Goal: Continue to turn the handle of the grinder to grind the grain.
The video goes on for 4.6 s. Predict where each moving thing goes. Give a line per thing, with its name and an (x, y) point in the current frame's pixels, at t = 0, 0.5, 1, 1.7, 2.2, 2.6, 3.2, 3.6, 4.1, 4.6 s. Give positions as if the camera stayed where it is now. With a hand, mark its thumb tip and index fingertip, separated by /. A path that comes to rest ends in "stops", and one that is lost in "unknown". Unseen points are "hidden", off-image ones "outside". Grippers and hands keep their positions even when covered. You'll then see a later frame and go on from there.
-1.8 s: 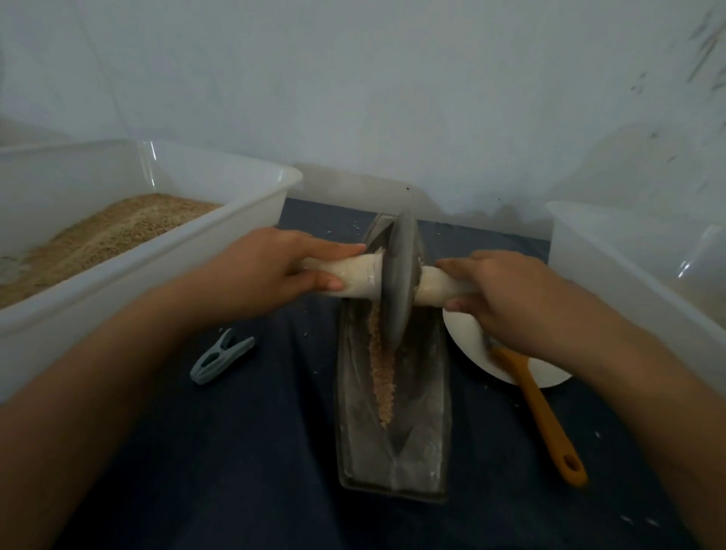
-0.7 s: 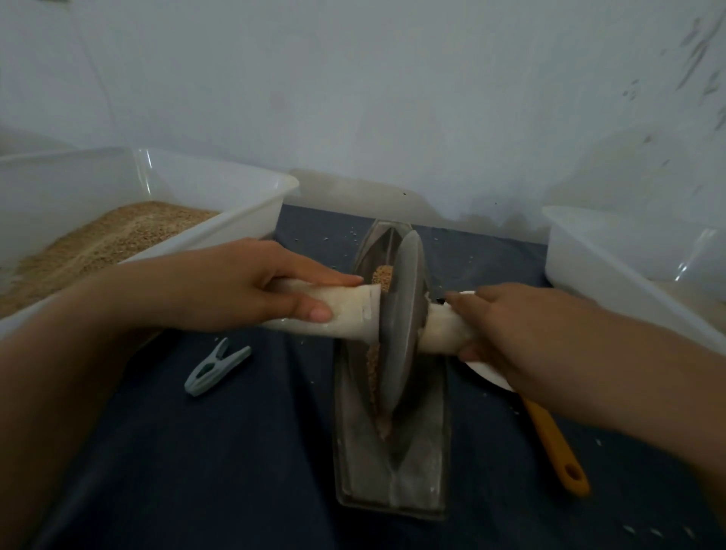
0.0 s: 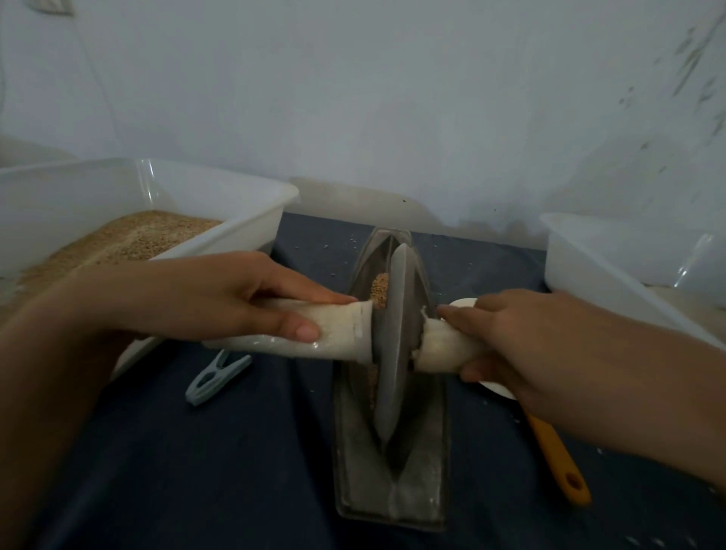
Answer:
metal grinding wheel with white handles: (396, 339) (397, 310) (395, 283) (395, 290) (399, 338) (394, 295) (394, 287) (405, 346) (395, 294) (393, 301)
left hand: (316, 339)/(373, 307) (341, 310)/(374, 271) (340, 279)/(364, 239) (343, 287)/(365, 246) (334, 325)/(378, 297) (342, 302)/(372, 258) (341, 291)/(370, 248) (322, 335)/(374, 294) (347, 294)/(371, 251) (340, 302)/(371, 259)
right hand: (429, 349)/(400, 293) (428, 321)/(404, 271) (429, 287)/(414, 231) (432, 297)/(412, 245) (438, 355)/(404, 312) (433, 308)/(404, 264) (435, 298)/(411, 261) (452, 370)/(442, 344) (435, 305)/(418, 274) (442, 302)/(415, 269)

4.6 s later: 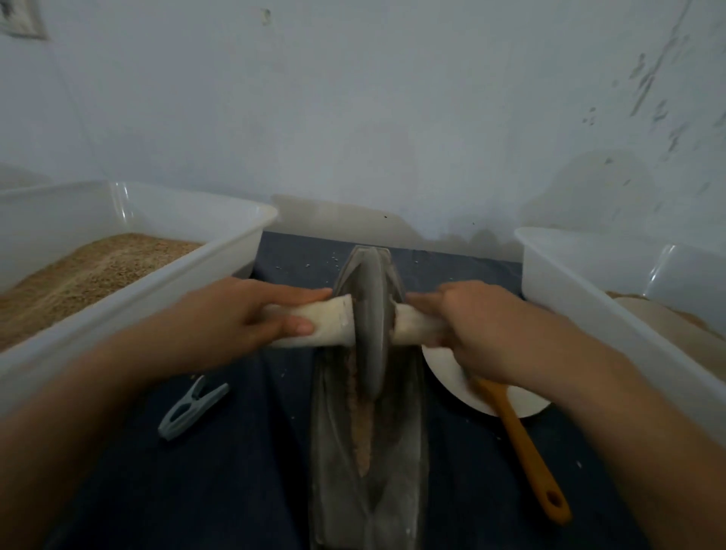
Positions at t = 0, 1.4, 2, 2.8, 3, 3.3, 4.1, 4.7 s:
metal grinding wheel with white handles: (372, 323) (375, 358) (378, 369) (375, 368) (376, 331) (374, 315) (374, 325) (370, 305)
left hand: (317, 328)/(348, 283) (305, 352)/(350, 311) (295, 361)/(345, 314) (301, 353)/(340, 326) (315, 328)/(343, 296) (318, 323)/(341, 276) (320, 331)/(342, 287) (316, 306)/(334, 273)
right hand: (421, 322)/(393, 290) (419, 358)/(404, 340) (422, 380)/(411, 358) (417, 380)/(409, 352) (418, 333)/(398, 307) (414, 322)/(397, 291) (415, 337)/(393, 299) (411, 309)/(388, 256)

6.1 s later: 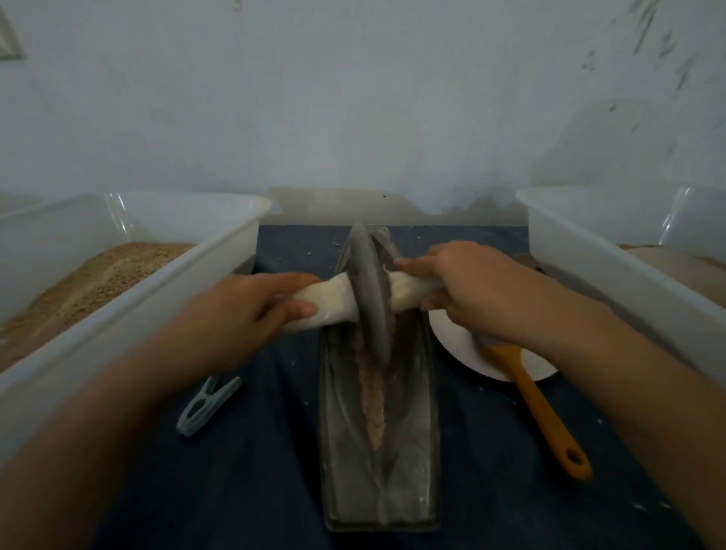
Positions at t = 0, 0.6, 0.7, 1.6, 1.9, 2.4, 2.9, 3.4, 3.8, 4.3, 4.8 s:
metal grinding wheel with white handles: (370, 295) (366, 336) (370, 307) (376, 283) (369, 329) (373, 285) (364, 322) (370, 331) (370, 294) (365, 351) (377, 291)
left hand: (318, 294)/(335, 277) (305, 362)/(345, 312) (326, 327)/(342, 293) (332, 286)/(338, 245) (309, 361)/(347, 294) (321, 297)/(341, 251) (319, 334)/(346, 304) (307, 362)/(348, 297) (319, 307)/(339, 266) (287, 368)/(334, 304) (327, 302)/(345, 242)
right hand: (412, 291)/(380, 249) (413, 339)/(393, 305) (415, 302)/(389, 265) (419, 280)/(391, 228) (427, 318)/(406, 304) (415, 283)/(386, 233) (408, 311)/(386, 279) (415, 317)/(399, 303) (415, 283)/(382, 243) (417, 349)/(400, 321) (416, 291)/(395, 261)

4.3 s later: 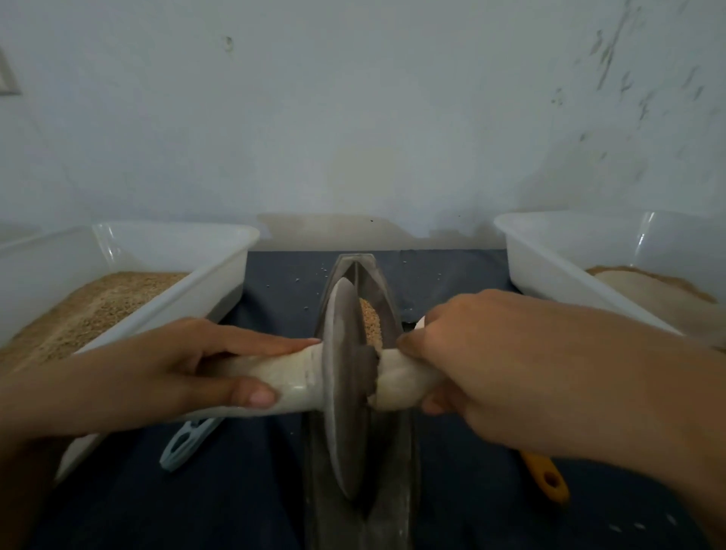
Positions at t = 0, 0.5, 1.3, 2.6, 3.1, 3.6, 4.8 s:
metal grinding wheel with white handles: (346, 381) (360, 318) (357, 330) (359, 308) (348, 353) (355, 356) (353, 308)
left hand: (268, 401)/(316, 336) (311, 331)/(328, 273) (308, 342)/(332, 295) (310, 316)/(325, 267) (302, 378)/(329, 328) (304, 387)/(333, 324) (302, 316)/(317, 277)
right hand: (397, 377)/(381, 349) (399, 318)/(378, 288) (394, 333)/(379, 303) (398, 314)/(378, 277) (397, 353)/(385, 330) (401, 368)/(390, 339) (395, 308)/(368, 266)

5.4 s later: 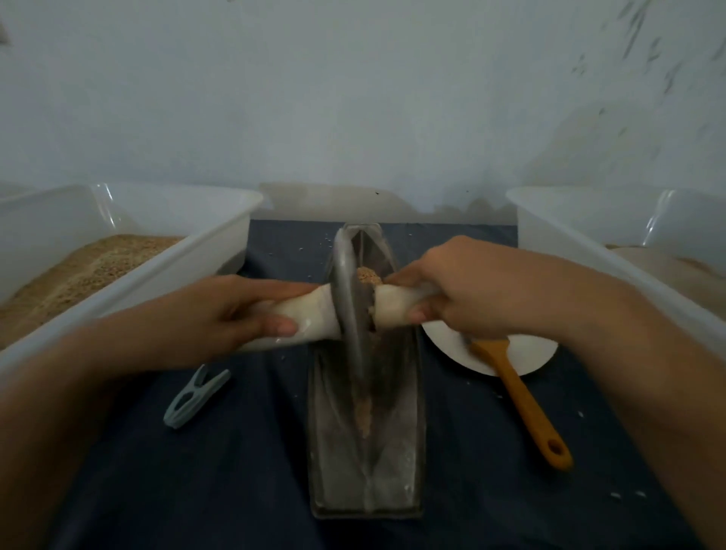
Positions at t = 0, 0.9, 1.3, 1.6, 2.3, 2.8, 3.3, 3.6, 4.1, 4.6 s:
metal grinding wheel with white handles: (352, 308) (365, 272) (352, 339) (361, 278) (362, 278) (354, 335) (362, 308) (354, 310) (359, 320) (368, 272)
left hand: (309, 325)/(342, 287) (318, 280)/(334, 220) (281, 354)/(331, 298) (314, 287)/(333, 228) (315, 287)/(338, 234) (290, 356)/(330, 291) (318, 324)/(343, 266) (314, 328)/(334, 275) (304, 343)/(337, 282) (319, 276)/(334, 228)
right hand: (399, 305)/(374, 284) (410, 277)/(380, 233) (403, 352)/(378, 315) (406, 275)/(377, 240) (412, 276)/(375, 239) (404, 343)/(388, 314) (407, 313)/(391, 284) (405, 300)/(377, 276) (403, 330)/(374, 287) (405, 278)/(377, 238)

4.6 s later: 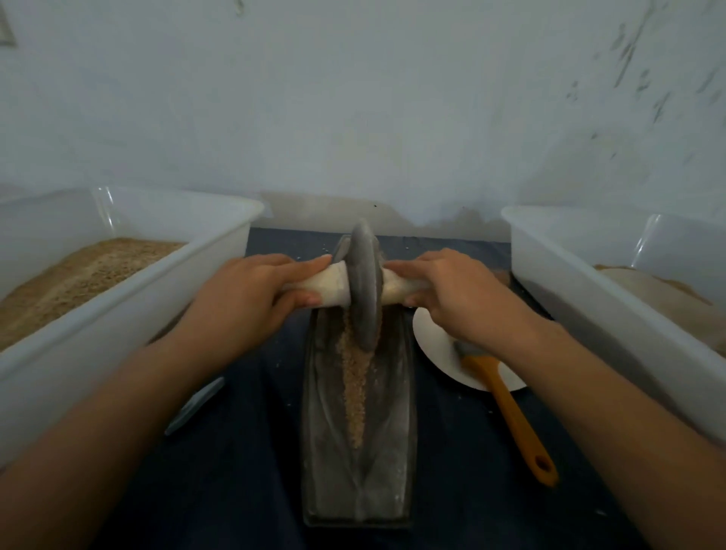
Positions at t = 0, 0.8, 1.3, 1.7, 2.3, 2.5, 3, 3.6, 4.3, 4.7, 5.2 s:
metal grinding wheel with white handles: (364, 285) (366, 292) (355, 299) (353, 337) (364, 308) (349, 347) (364, 305) (366, 287) (360, 286) (348, 352) (364, 294)
left hand: (317, 287)/(333, 240) (318, 298)/(333, 248) (311, 304)/(333, 268) (298, 350)/(332, 306) (316, 316)/(342, 270) (283, 358)/(328, 311) (317, 310)/(340, 263) (320, 290)/(336, 246) (318, 294)/(335, 242) (277, 364)/(324, 308) (317, 300)/(339, 251)
right hand: (401, 291)/(374, 252) (400, 303)/(374, 260) (397, 299)/(364, 260) (400, 343)/(363, 300) (400, 319)/(374, 278) (398, 359)/(362, 308) (398, 314)/(377, 282) (406, 294)/(376, 254) (405, 289)/(372, 249) (401, 356)/(379, 332) (401, 301)/(370, 260)

